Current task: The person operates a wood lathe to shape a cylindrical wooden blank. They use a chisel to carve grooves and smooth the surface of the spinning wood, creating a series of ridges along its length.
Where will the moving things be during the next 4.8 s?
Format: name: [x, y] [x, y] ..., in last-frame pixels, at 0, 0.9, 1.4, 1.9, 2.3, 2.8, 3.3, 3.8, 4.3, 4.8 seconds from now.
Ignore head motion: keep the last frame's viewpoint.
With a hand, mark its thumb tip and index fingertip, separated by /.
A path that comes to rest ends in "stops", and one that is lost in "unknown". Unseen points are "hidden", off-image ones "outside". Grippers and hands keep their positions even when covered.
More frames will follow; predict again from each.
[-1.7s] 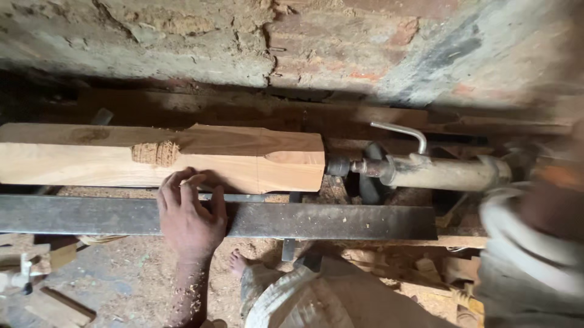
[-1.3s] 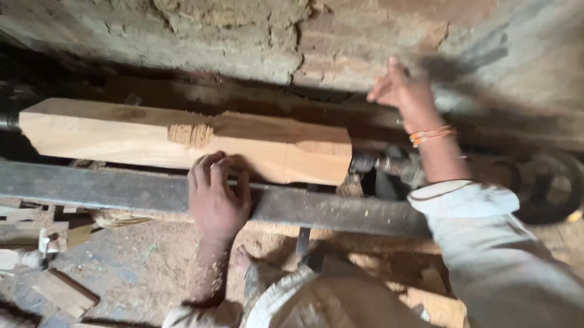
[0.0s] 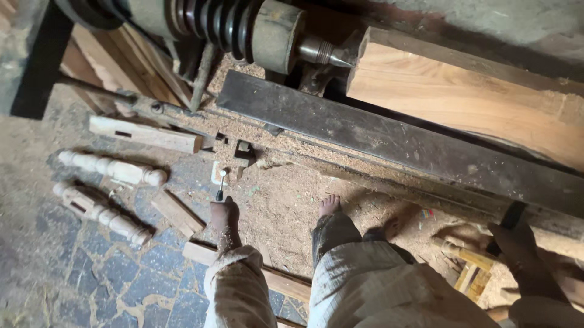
long dark metal chisel: [506, 226] [488, 229] [496, 238] [466, 291] [455, 276] [458, 272] [479, 286] [485, 301] [499, 303] [487, 301]
lathe switch lever with black knob: [221, 187] [237, 178] [243, 185] [243, 185] [243, 185] [243, 185] hidden hidden hidden hidden
left hand: [233, 183]/[212, 195] [257, 176]/[240, 183] [337, 217]/[326, 202] [375, 233]/[374, 212] [438, 291]/[453, 266] [498, 326]/[554, 303] [463, 185]/[494, 185] [465, 180]/[489, 181] [466, 177]/[493, 175] [471, 178]/[496, 176]
right hand: [479, 213]/[490, 213] [461, 217]/[464, 221] [461, 243]/[473, 248] outside outside outside/[449, 324] outside outside outside outside

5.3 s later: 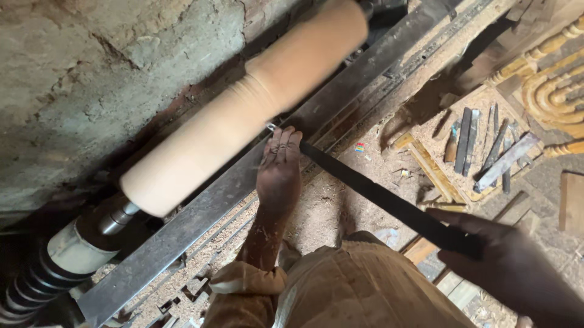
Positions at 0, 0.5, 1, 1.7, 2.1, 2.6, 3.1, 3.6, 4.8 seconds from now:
long dark metal chisel: [375, 192] [352, 217] [377, 189] [379, 177] [369, 193] [353, 210] [375, 202] [374, 182] [374, 180]
left hand: [291, 151]/[295, 134] [291, 159]/[298, 135] [294, 152]/[298, 129] [294, 151]/[298, 130] [293, 152]/[298, 129] [294, 155]/[301, 130] [295, 154]/[312, 130] [285, 144]/[298, 123] [286, 148]/[296, 128]
right hand: [442, 259]/[436, 219] [399, 299]/[403, 252] [440, 253]/[436, 219] [444, 233]/[434, 200] [427, 263]/[427, 229] [391, 289]/[401, 247] [421, 276]/[422, 242] [434, 236]/[427, 206] [439, 239]/[429, 207]

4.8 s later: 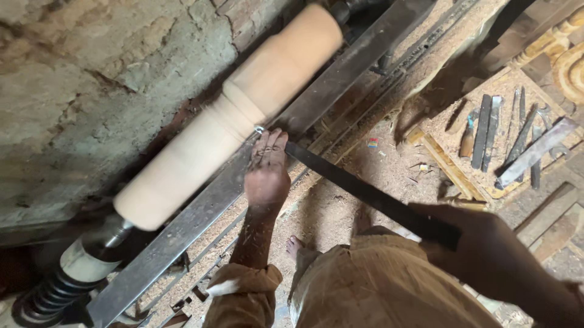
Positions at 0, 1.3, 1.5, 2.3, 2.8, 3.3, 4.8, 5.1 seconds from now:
long dark metal chisel: [358, 188] [343, 225] [330, 240] [339, 226] [335, 239] [346, 210] [346, 212] [341, 231]
left hand: [272, 159]/[280, 138] [301, 181]/[285, 179] [303, 183]/[288, 179] [305, 179]/[288, 174] stops
right hand: [423, 250]/[416, 215] [407, 297]/[412, 255] [378, 322]/[391, 278] [401, 297]/[401, 251] [393, 326]/[398, 277] [418, 270]/[416, 230] [419, 274]/[415, 237] [403, 310]/[412, 270]

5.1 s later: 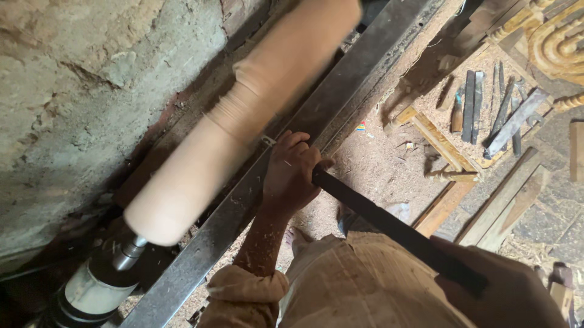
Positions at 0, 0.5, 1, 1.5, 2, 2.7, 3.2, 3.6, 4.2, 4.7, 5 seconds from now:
long dark metal chisel: [374, 215] [371, 217] [383, 177] [375, 207] [361, 230] [368, 217] [365, 234] [369, 205] [356, 236] [372, 215] [369, 205]
left hand: [333, 163]/[314, 164] [335, 163]/[314, 165] [332, 151]/[311, 157] [333, 158]/[313, 158] [319, 185]/[305, 179] [319, 178]/[301, 178] [321, 181]/[306, 178] [317, 175]/[301, 176] [320, 179]/[303, 177] [318, 176]/[300, 177] [316, 171]/[298, 173]
right hand: [442, 283]/[443, 243] [434, 289]/[435, 248] [464, 219]/[451, 186] [442, 272]/[444, 236] [426, 301]/[432, 261] [443, 276]/[441, 240] [431, 304]/[433, 264] [458, 261]/[448, 224] [415, 309]/[421, 268] [451, 266]/[444, 230] [449, 250]/[442, 218]

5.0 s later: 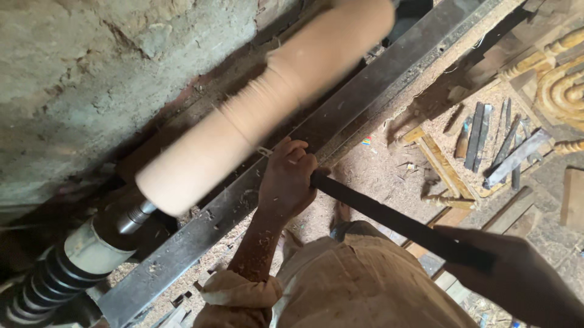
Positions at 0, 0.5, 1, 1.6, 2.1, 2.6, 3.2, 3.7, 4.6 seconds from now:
long dark metal chisel: [375, 210] [360, 236] [370, 221] [375, 207] [367, 231] [373, 217] [375, 211] [368, 225] [342, 261]
left hand: [329, 169]/[311, 169] [331, 175]/[315, 171] [332, 173]/[315, 170] [328, 168]/[312, 168] [331, 172]/[316, 170] [331, 169]/[317, 167] [333, 170]/[313, 169] [337, 168]/[323, 164] [305, 205]/[289, 202]
right hand: [446, 267]/[443, 235] [407, 314]/[418, 275] [439, 294]/[440, 258] [448, 260]/[448, 230] [420, 306]/[428, 269] [440, 282]/[442, 250] [443, 269]/[442, 236] [412, 299]/[424, 266] outside/[405, 298]

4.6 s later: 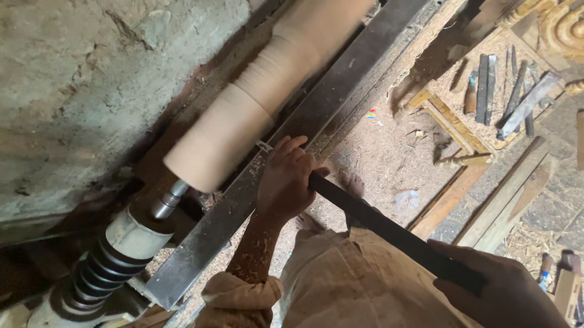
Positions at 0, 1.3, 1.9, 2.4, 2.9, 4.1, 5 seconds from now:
long dark metal chisel: [370, 219] [378, 196] [362, 222] [376, 207] [357, 223] [363, 223] [379, 187]
left hand: [327, 168]/[311, 168] [326, 158]/[314, 159] [327, 166]/[324, 164] [320, 165]/[317, 160] [330, 162]/[316, 160] [330, 163]/[315, 163] [323, 155]/[310, 158]
right hand: [437, 286]/[437, 248] [459, 256]/[448, 209] [416, 304]/[423, 263] [442, 275]/[433, 237] [405, 303]/[413, 262] [416, 301]/[421, 261] [456, 236]/[443, 202]

